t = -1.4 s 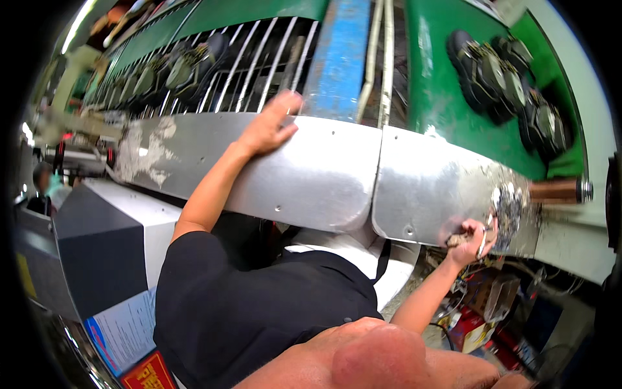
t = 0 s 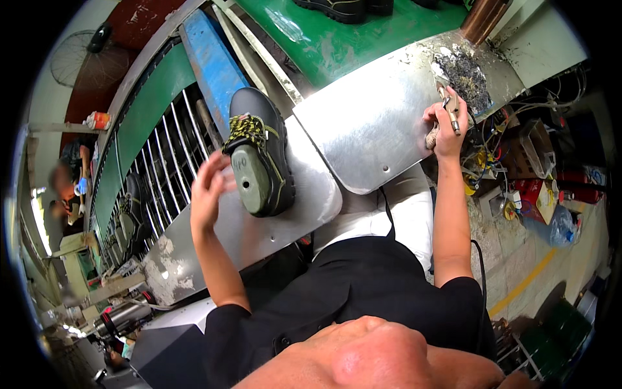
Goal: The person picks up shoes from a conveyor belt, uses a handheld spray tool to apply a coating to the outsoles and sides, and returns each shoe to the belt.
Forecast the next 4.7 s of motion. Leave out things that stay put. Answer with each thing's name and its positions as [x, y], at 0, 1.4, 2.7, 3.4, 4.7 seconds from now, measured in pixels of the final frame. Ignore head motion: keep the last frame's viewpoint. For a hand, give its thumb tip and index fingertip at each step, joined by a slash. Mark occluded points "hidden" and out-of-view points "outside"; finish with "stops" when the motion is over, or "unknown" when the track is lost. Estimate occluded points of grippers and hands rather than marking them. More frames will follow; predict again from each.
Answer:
metal spray gun with hose: [449, 109] [327, 132] [345, 169] [316, 171] [361, 195]
black shoe with yellow laces: [260, 151] [255, 164] [253, 147] [249, 185] [277, 183]
left hand: [227, 174]/[220, 151] [227, 104]/[215, 67] [170, 125]/[185, 110] [224, 241]/[236, 234] [318, 160]/[360, 159]
right hand: [439, 106]/[444, 90] [312, 147]/[296, 104] [336, 176]/[329, 156] [304, 174]/[301, 155] [350, 195]/[349, 172]

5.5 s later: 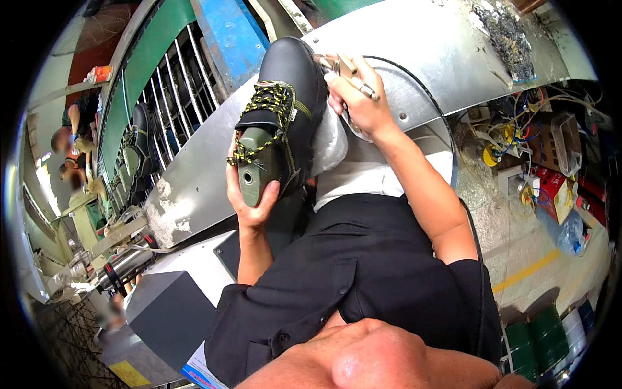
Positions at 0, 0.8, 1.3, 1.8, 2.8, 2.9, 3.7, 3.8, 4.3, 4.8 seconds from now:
metal spray gun with hose: [348, 78] [475, 62] [472, 62] [475, 57] [486, 66] [484, 68] [466, 50] [466, 49] [463, 77] [297, 65]
black shoe with yellow laces: [277, 117] [243, 20] outside outside stops
black shoe with yellow laces: [138, 154] [138, 154] [138, 154] [138, 154] [144, 114] [143, 109] [252, 92] [246, 96] [244, 108] [247, 87]
left hand: [276, 183]/[233, 142] [198, 55]/[192, 37] outside [244, 71]/[235, 53] [139, 146]/[143, 136] [139, 146]/[144, 133] [221, 41]/[233, 43] [204, 43]/[214, 40] [197, 94]/[160, 41] [202, 54]/[174, 13]
right hand: [330, 80]/[323, 63] [463, 50]/[468, 39] [460, 56]/[468, 41] [464, 50]/[471, 36] [474, 50]/[484, 36] [472, 49]/[481, 36] [454, 46]/[460, 32] [456, 45]/[462, 32] [449, 67]/[451, 51] [277, 83]/[259, 34]

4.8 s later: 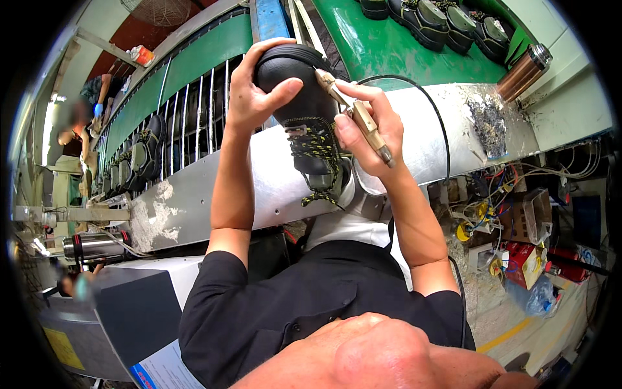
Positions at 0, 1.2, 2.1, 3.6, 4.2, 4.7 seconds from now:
metal spray gun with hose: [358, 117] [362, 160] [330, 165] [382, 196] [369, 167] [460, 149]
black shoe with yellow laces: [306, 122] [274, 125] [272, 163] [312, 163] [306, 173] [285, 132]
left hand: [302, 83]/[289, 43] [220, 83]/[226, 74] [241, 209]/[256, 211] [301, 253]/[319, 193] [291, 227]/[265, 182] [240, 157]/[259, 144]
right hand: [341, 123]/[342, 88] [355, 165]/[349, 148] [318, 164]/[321, 147] [372, 198]/[376, 178] [359, 165]/[358, 150] [455, 144]/[455, 136]

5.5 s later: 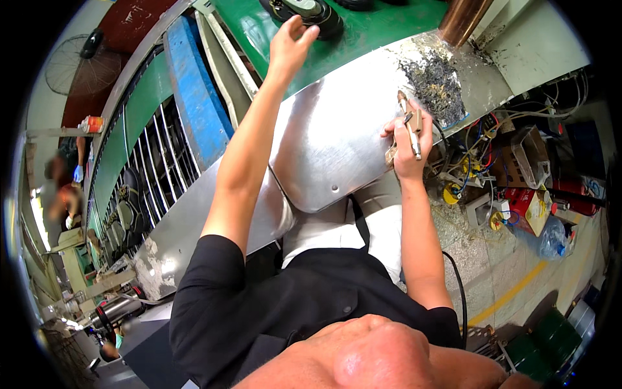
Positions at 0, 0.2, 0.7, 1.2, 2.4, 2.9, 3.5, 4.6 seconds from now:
metal spray gun with hose: [410, 124] [413, 125] [427, 135] [430, 126] [409, 116] [428, 130] [241, 194] [291, 195]
black shoe with yellow laces: [130, 207] [130, 207] [130, 207] [137, 194] [225, 175] [212, 211] [206, 190] [213, 171]
left hand: [316, 30]/[299, 18] [319, 151]/[309, 122] [146, 222]/[144, 211] [147, 198]/[136, 211] [197, 122]/[209, 119] [168, 220]/[144, 165] [167, 181]/[151, 134] [139, 160]/[151, 138]
right hand: [400, 123]/[407, 103] [401, 120]/[408, 100] [417, 121]/[428, 98] [420, 115]/[432, 96] [398, 117]/[407, 95] [425, 112]/[440, 105] [234, 206]/[213, 173] [282, 202]/[275, 182]

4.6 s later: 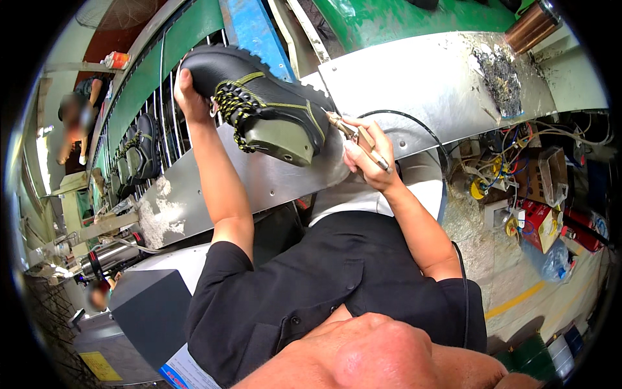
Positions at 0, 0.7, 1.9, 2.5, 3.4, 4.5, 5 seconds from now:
metal spray gun with hose: [359, 139] [321, 138] [400, 158] [382, 117] [353, 174] [477, 103] [485, 116]
black shoe with yellow laces: [260, 105] [255, 146] [294, 135] [300, 136] [300, 137] outside outside
left hand: [182, 71]/[200, 55] [225, 196]/[239, 191] [345, 129]/[392, 150] [269, 202]/[221, 148] [293, 204]/[254, 158] outside [168, 138]/[147, 153]
right hand: [348, 144]/[343, 122] [306, 141]/[307, 121] [386, 156]/[385, 138] [368, 117]/[363, 99] [345, 179]/[343, 150] [468, 98]/[476, 85] [480, 99]/[488, 86]

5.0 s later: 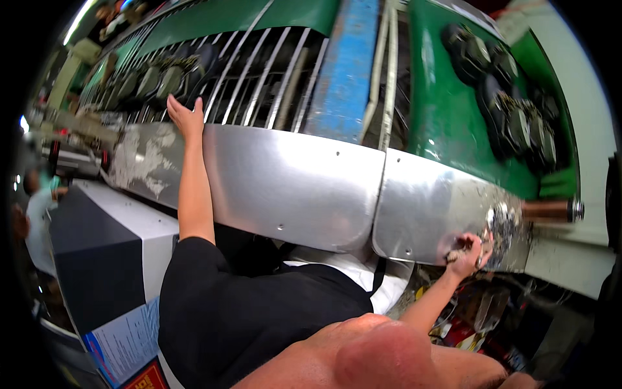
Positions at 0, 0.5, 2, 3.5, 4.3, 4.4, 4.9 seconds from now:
metal spray gun with hose: [472, 252] [479, 250] [478, 241] [388, 226] [370, 211] [363, 208] [358, 220]
black shoe with yellow laces: [197, 76] [179, 79] [360, 187] [368, 172] [315, 167] [314, 180] [346, 201]
left hand: [199, 95]/[169, 94] [195, 85]/[171, 86] [366, 101]/[362, 89] [362, 84]/[371, 55] [226, 145]/[234, 144] [226, 181]/[232, 182] [278, 220]/[300, 234]
right hand: [477, 240]/[488, 232] [485, 239]/[493, 231] [478, 233]/[488, 226] [378, 224]/[387, 202] [361, 206]/[364, 190] [354, 204]/[359, 188] [347, 217]/[347, 198]

